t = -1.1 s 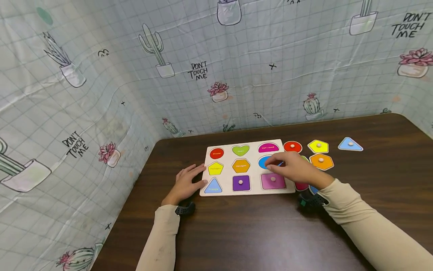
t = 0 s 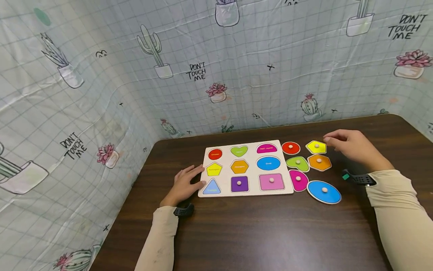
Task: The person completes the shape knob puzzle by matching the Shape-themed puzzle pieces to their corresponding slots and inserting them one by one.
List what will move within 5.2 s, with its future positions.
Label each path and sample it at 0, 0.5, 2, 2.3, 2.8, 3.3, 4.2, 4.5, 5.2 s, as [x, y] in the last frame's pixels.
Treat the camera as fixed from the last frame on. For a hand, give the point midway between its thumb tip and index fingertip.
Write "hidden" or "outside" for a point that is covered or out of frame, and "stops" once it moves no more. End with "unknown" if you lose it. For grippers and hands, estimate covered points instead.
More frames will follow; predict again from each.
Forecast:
right hand: [323, 139] [337, 136] [352, 141] [349, 141] [348, 144] [349, 145] [350, 141] [352, 140] [350, 138]

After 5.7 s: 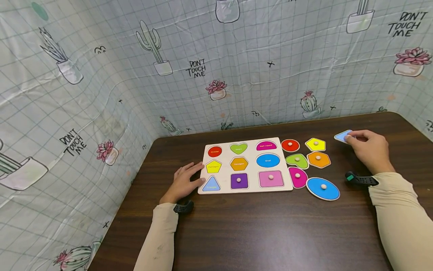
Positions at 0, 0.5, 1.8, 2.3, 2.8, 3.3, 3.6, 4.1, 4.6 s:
light blue triangle puzzle piece: [345, 137] [342, 135] [332, 137] [320, 139] [306, 140] [295, 143] [288, 141] [268, 141] [251, 143]
right hand: [347, 136] [341, 134] [330, 132] [320, 136] [307, 138] [297, 140] [290, 139] [269, 139] [252, 141]

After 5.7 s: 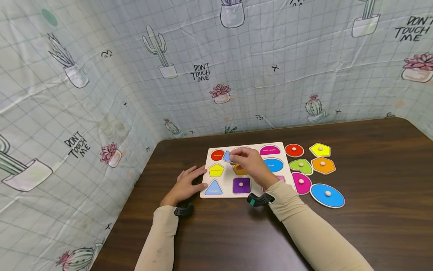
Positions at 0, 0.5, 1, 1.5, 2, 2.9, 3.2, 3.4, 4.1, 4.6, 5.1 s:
light blue triangle puzzle piece: [228, 157] [219, 165] [216, 173] [214, 181] [213, 187] stops
right hand: [230, 156] [221, 164] [219, 172] [217, 179] [215, 184] stops

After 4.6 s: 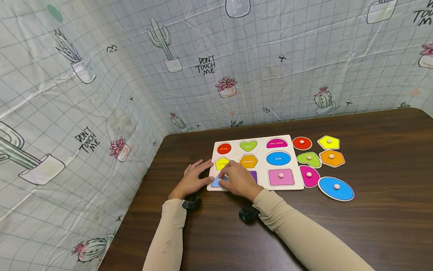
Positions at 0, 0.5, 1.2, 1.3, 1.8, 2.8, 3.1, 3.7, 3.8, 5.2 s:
right hand: [221, 180] [221, 180] [222, 179] [222, 180] [222, 180] [228, 168] [239, 163] [259, 160] [265, 160] [325, 165]

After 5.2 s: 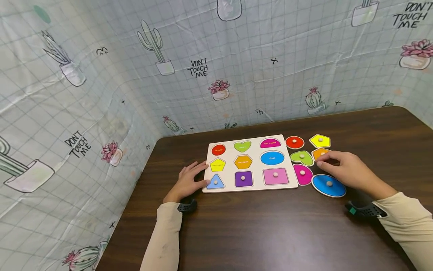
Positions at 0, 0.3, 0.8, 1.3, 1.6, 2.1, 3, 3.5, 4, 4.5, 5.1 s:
blue oval puzzle piece: [329, 185] [329, 185] [329, 185] [329, 185] [329, 185] [329, 183] [327, 181] [329, 178] stops
right hand: [317, 163] [322, 166] [325, 175] [327, 184] [327, 183] [328, 181] [327, 178] [328, 175] stops

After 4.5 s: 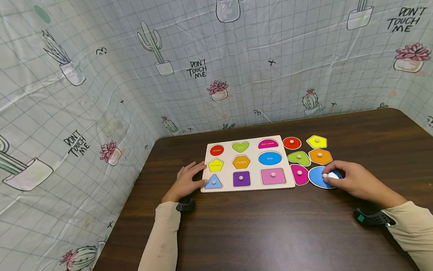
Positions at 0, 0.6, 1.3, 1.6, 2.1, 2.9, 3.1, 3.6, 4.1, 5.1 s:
blue oval puzzle piece: [325, 177] [325, 175] [317, 167] [312, 163] [307, 158] [297, 152] [297, 149] [285, 143] [279, 142] [274, 143]
right hand: [323, 176] [323, 173] [317, 165] [313, 161] [309, 157] [298, 152] [298, 148] [287, 144] [282, 142] [277, 142]

